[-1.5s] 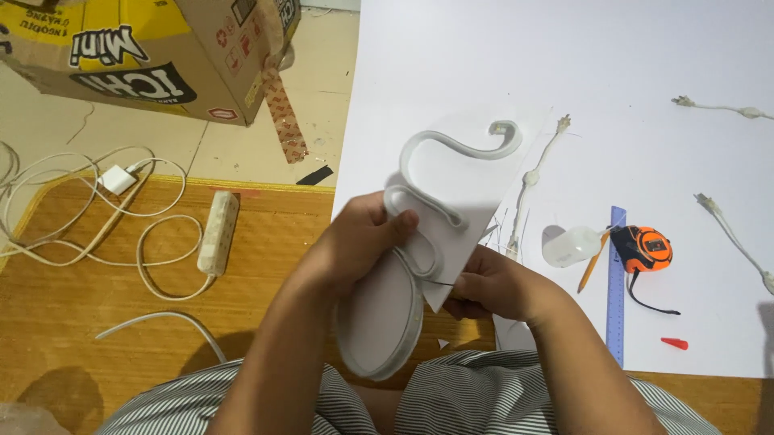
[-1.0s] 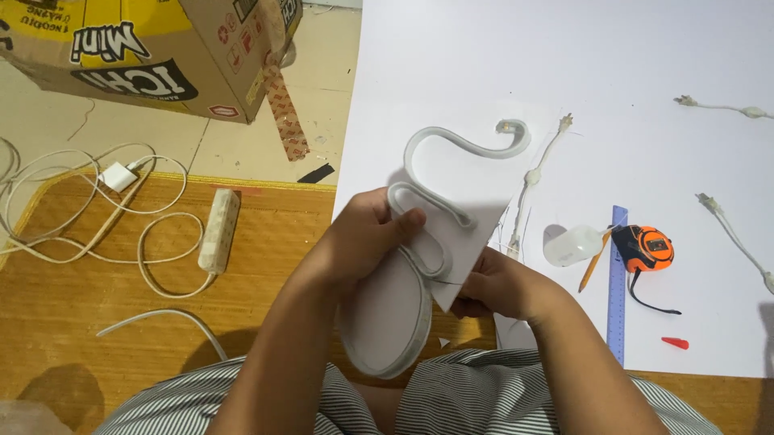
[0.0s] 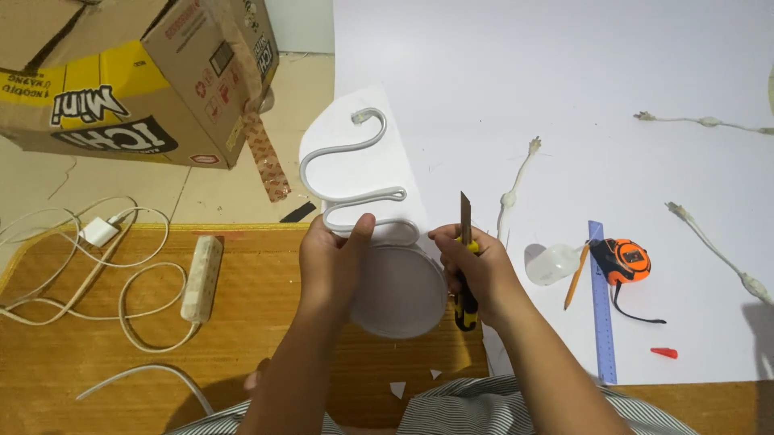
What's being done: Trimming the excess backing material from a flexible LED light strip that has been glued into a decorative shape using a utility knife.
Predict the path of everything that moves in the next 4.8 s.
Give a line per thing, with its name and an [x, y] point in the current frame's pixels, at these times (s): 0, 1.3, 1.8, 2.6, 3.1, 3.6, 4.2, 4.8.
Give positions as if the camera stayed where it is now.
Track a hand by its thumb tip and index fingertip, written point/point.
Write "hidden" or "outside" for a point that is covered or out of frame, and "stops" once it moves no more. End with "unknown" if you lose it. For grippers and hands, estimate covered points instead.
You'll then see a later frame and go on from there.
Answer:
white LED strip shape on backing board: [381, 217] [390, 226] [395, 231] [368, 214] [352, 225] [367, 235] [371, 233] [374, 230]
yellow and black utility knife: [467, 263] [456, 275] [458, 271] [465, 253] [457, 276] [434, 299] [435, 294] [437, 289]
left hand: [374, 206]/[356, 217] [367, 193]/[386, 219] [379, 201]/[394, 223] [340, 197]/[355, 212] [303, 215]/[367, 223] [318, 230]/[381, 240] [329, 230]/[377, 234] [338, 218]/[377, 236]
right hand: [439, 238]/[435, 240] [439, 278]/[451, 296] [438, 272]/[450, 293] [465, 239]/[446, 260] [442, 282]/[435, 265] [410, 310]/[413, 292] [408, 302]/[417, 293] [411, 294]/[422, 292]

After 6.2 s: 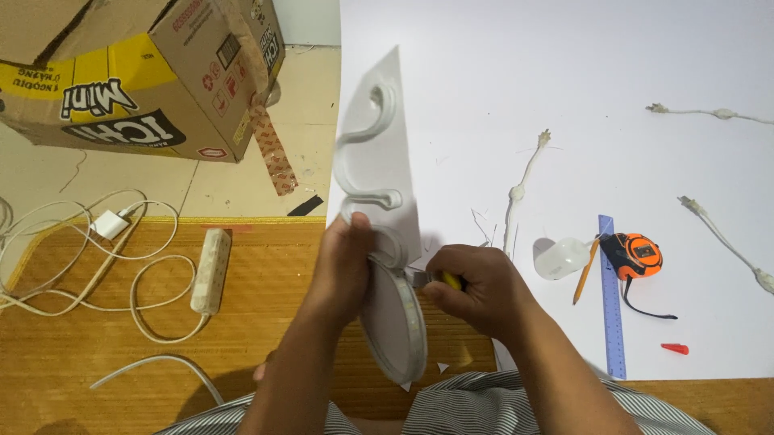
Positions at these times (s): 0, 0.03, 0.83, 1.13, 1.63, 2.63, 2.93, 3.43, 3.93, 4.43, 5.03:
white LED strip shape on backing board: [383, 224] [385, 224] [389, 229] [382, 226] [392, 223] [383, 216] [392, 220] [484, 164] [454, 196] [422, 270] [393, 245]
yellow and black utility knife: [446, 279] [448, 279] [457, 260] [460, 260] [463, 260] [495, 252] [470, 258] [494, 243] [510, 239] [485, 237] [460, 245]
left hand: [353, 209]/[382, 217] [357, 212]/[390, 216] [362, 201]/[390, 228] [351, 204]/[376, 230] [374, 205]/[379, 213] [366, 204]/[347, 214] [388, 212]/[363, 217] [388, 225]/[391, 211] [364, 240]/[372, 229] [424, 246]/[400, 224] [384, 227]/[381, 216]
right hand: [420, 285]/[437, 288] [420, 285]/[438, 288] [429, 259]/[448, 260] [452, 243]/[441, 255] [430, 262]/[429, 258] [470, 236]/[480, 216] [431, 253]/[436, 243] [477, 213]/[493, 221] [493, 208]/[502, 224] [456, 225]/[453, 226] [475, 249]/[452, 187]

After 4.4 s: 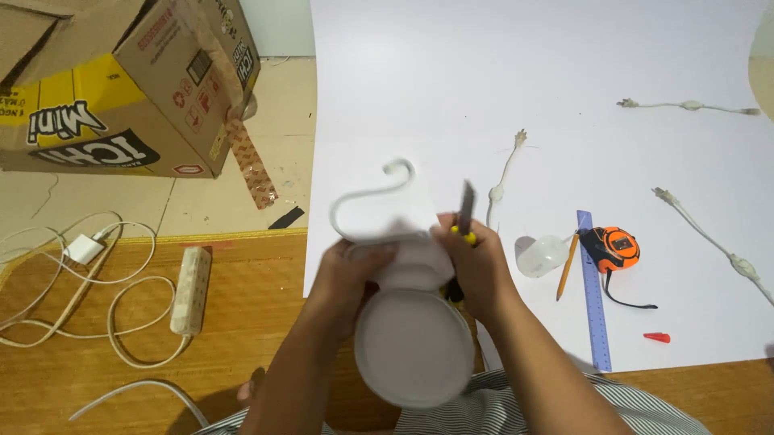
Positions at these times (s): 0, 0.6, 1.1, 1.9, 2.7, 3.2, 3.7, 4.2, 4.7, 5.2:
white LED strip shape on backing board: [402, 275] [371, 252] [368, 252] [363, 237] [388, 265] [422, 256] [406, 252] [408, 254] [413, 256] [419, 256]
yellow and black utility knife: [462, 239] [433, 250] [418, 259] [435, 235] [437, 282] hidden hidden hidden hidden hidden
left hand: [401, 251]/[378, 230] [359, 235]/[358, 224] [332, 223]/[347, 224] [336, 215]/[325, 206] [376, 236]/[364, 223] [420, 245]/[389, 225] [383, 231]/[392, 227] [404, 249]/[411, 245] [411, 255]/[418, 250] [422, 265]/[422, 238]
right hand: [433, 229]/[431, 230] [446, 254]/[424, 193] [416, 266]/[406, 207] [423, 239]/[409, 235] [430, 292]/[396, 278] [420, 274]/[395, 265] [446, 268]/[432, 264] [451, 282]/[440, 280] stops

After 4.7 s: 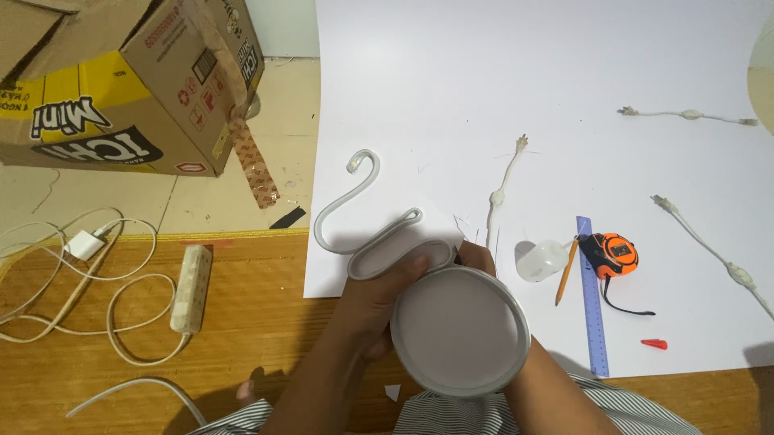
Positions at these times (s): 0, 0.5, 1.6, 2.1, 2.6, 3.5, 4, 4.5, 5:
white LED strip shape on backing board: [418, 256] [425, 256] [417, 264] [427, 269] [426, 279] [358, 242] [380, 286] [409, 246] [397, 186]
yellow and black utility knife: hidden hidden hidden hidden hidden [445, 262] [451, 277] [470, 266] [454, 287]
left hand: [417, 256]/[423, 251] [428, 266]/[428, 239] [422, 270]/[422, 244] [430, 278]/[429, 248] [439, 282]/[432, 262] [354, 240]/[344, 227] [369, 278]/[368, 256] [363, 234]/[336, 236] [409, 276]/[352, 191]
right hand: [452, 283]/[443, 282] [450, 280]/[444, 280] [462, 274]/[461, 278] [466, 272]/[466, 277] [451, 256]/[454, 266] [443, 239]/[425, 242] [435, 237]/[426, 257] [453, 225]/[458, 241] [465, 217]/[462, 231]

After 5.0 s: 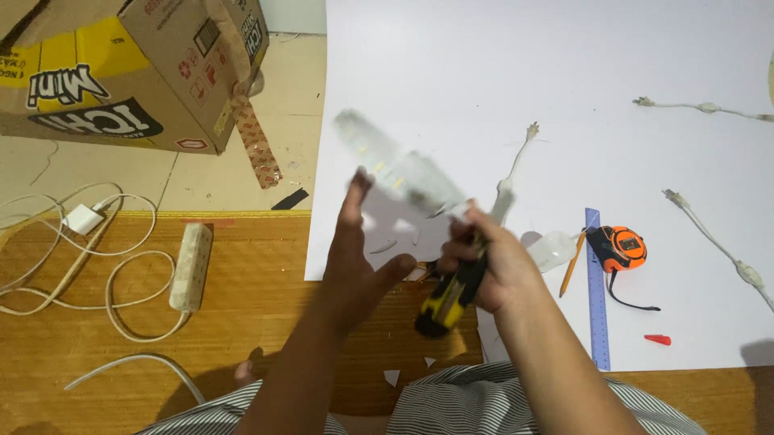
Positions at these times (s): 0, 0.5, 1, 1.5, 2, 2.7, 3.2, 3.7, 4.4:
white LED strip shape on backing board: [405, 172] [331, 214] [378, 251] [381, 252] [383, 251] [371, 245] [378, 248] stops
yellow and black utility knife: [460, 275] [471, 280] [437, 270] stops
left hand: [419, 261]/[360, 173] [302, 191]/[314, 202] [356, 203]/[395, 237] [374, 212]/[386, 250] [376, 210]/[383, 252] [355, 197]/[363, 239] [363, 202]/[368, 238] [370, 204]/[373, 237] [373, 207]/[372, 238]
right hand: [474, 205]/[470, 219] [450, 215]/[419, 274] [396, 290]/[418, 183] [401, 289]/[409, 210] [400, 292]/[427, 281] [411, 290]/[398, 252] [405, 285]/[398, 251] [408, 286]/[404, 250] [407, 282]/[406, 253]

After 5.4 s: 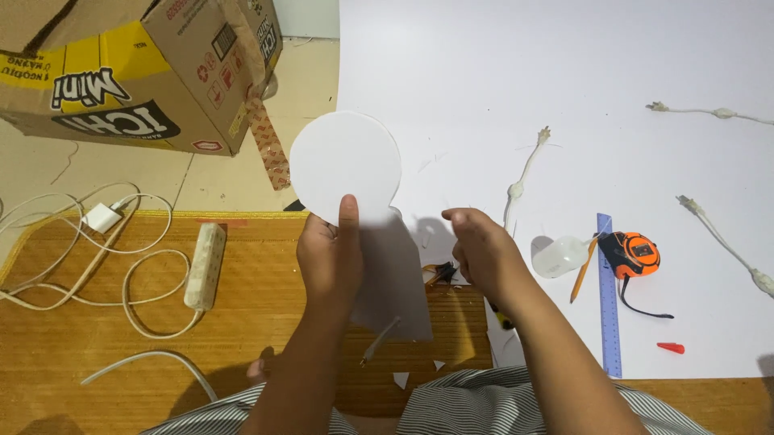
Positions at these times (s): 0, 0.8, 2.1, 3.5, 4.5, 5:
white LED strip shape on backing board: [369, 224] [340, 221] [397, 225] [400, 234] [409, 226] [387, 216]
yellow and black utility knife: [498, 312] [488, 260] hidden [471, 242] [455, 217] [483, 254]
left hand: [343, 194]/[351, 224] [303, 210]/[330, 199] [383, 209]/[398, 204] [386, 227]/[407, 236] [395, 231]/[407, 247] [374, 209]/[364, 195]
right hand: [452, 218]/[439, 216] [442, 221]/[463, 185] [476, 245]/[465, 175] [450, 243]/[427, 207] [454, 222]/[433, 188] [478, 211]/[494, 159]

